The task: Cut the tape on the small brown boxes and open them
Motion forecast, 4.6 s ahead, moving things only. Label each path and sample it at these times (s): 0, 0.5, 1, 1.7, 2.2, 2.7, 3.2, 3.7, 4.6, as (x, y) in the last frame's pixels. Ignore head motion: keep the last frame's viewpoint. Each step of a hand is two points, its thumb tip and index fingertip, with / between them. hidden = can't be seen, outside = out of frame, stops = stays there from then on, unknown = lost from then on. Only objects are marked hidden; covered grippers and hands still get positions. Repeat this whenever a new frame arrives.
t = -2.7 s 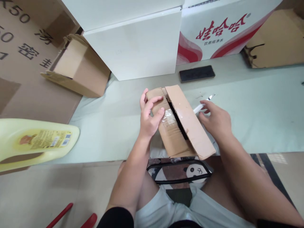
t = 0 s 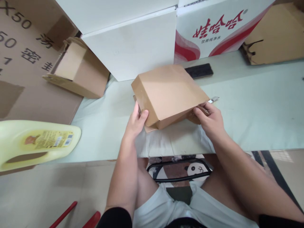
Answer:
small brown cardboard box: (168, 97) (167, 97) (169, 98) (167, 103) (161, 114) (164, 118) (166, 122) (168, 121) (161, 90)
left hand: (146, 108)/(147, 98) (140, 104)/(136, 121) (141, 104)/(139, 115) (127, 106)/(123, 102) unknown
right hand: (193, 109)/(194, 109) (193, 108)/(192, 109) (197, 106)/(195, 104) (199, 107)/(197, 104) (199, 112)/(194, 108) (218, 99)/(209, 101) (194, 112)/(197, 98) (191, 112)/(193, 100) (181, 118)/(178, 111)

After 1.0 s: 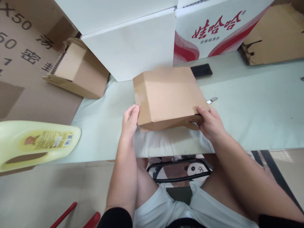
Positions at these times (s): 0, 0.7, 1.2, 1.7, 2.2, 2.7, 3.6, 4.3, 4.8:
small brown cardboard box: (169, 98) (166, 103) (161, 114) (163, 118) (166, 122) (168, 121) (161, 90) (200, 69) (233, 53)
left hand: (141, 104)/(139, 115) (127, 106)/(123, 102) unknown
right hand: (196, 106)/(194, 104) (199, 107)/(196, 104) (199, 112)/(193, 108) (217, 99)/(208, 101) (193, 112)/(196, 98) (191, 112)/(192, 101) (181, 118)/(178, 111) (207, 109)/(206, 106) unknown

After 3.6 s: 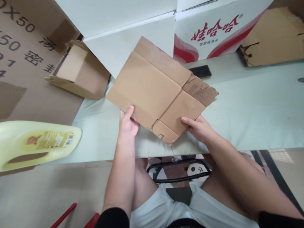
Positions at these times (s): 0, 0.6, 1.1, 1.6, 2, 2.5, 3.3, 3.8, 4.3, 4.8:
small brown cardboard box: (161, 91) (199, 70) (234, 53) (275, 33) stops
small brown cardboard box: (80, 71) (80, 71) (80, 71) (80, 71) (80, 71) (80, 71) (89, 72) (83, 85) (121, 100) (184, 124)
left hand: (134, 105)/(129, 100) (131, 100)/(134, 101) (130, 104)/(137, 104) (126, 103)/(131, 104) (128, 106)/(134, 108) (103, 96)/(104, 99) (80, 81)/(68, 75) (61, 96)/(49, 87) unknown
right hand: (180, 118)/(177, 111) (205, 110)/(205, 107) unknown

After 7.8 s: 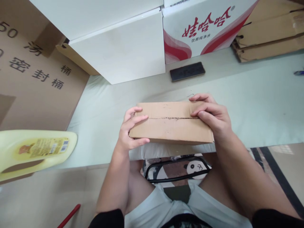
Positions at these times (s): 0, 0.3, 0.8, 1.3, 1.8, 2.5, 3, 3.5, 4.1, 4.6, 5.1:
white utility knife: (194, 103) (194, 103) (194, 103) (194, 103) (194, 103) (194, 103) (194, 103) (194, 103) (193, 104) (198, 98) (200, 121)
small brown cardboard box: (171, 122) (163, 111) (162, 108) (164, 119) (160, 117) (162, 111) (164, 120) (163, 120) (162, 120) (163, 120) (168, 121)
left hand: (150, 143)/(147, 119) (130, 126)/(131, 110) (124, 111)/(137, 114) unknown
right hand: (196, 112)/(192, 115) (210, 109)/(197, 91) (186, 117)/(190, 92) (191, 113)/(193, 90) (185, 117)/(184, 94) (181, 116)/(184, 97) (173, 124)/(166, 111) (173, 124)/(165, 111) (189, 111)/(191, 103) (198, 105)/(190, 96) (197, 136)/(197, 117)

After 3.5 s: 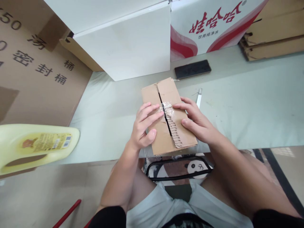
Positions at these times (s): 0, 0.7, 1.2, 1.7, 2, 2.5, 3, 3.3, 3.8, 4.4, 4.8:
white utility knife: (199, 100) (198, 103) (205, 95) (211, 118) (195, 122) (193, 129) (188, 128) (187, 128) (188, 128) (186, 125) (191, 129)
left hand: (155, 130)/(165, 114) (153, 131)/(159, 115) (156, 130)/(161, 116) (169, 134)/(171, 117) (167, 135)/(169, 118) (165, 132)/(168, 118) stops
right hand: (179, 121)/(170, 108) (193, 109)/(195, 102) (205, 102)/(197, 94) (208, 133)/(209, 114) (186, 132)/(182, 115) (184, 126)/(180, 123) (181, 126)/(177, 123) (181, 126)/(176, 123) (182, 126)/(177, 124) (180, 126)/(172, 120) (184, 128)/(180, 125)

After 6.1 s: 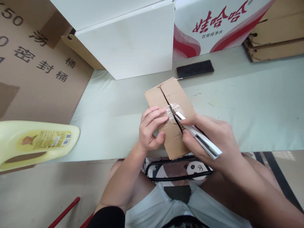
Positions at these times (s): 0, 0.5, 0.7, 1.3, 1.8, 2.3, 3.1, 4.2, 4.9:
white utility knife: (195, 131) (195, 132) (196, 133) (201, 137) (197, 135) (201, 137) (202, 141) (205, 108) (194, 104)
small brown cardboard box: (171, 118) (171, 118) (171, 118) (171, 118) (171, 118) (171, 118) (172, 118) (164, 118) (154, 108)
right hand: (188, 130)/(184, 131) (189, 130)/(182, 130) (190, 131)/(184, 132) (192, 135)/(191, 137) (189, 133)/(186, 133) (192, 134)/(191, 137) (191, 136)/(191, 138) (197, 111)/(198, 102) (188, 118)/(180, 115)

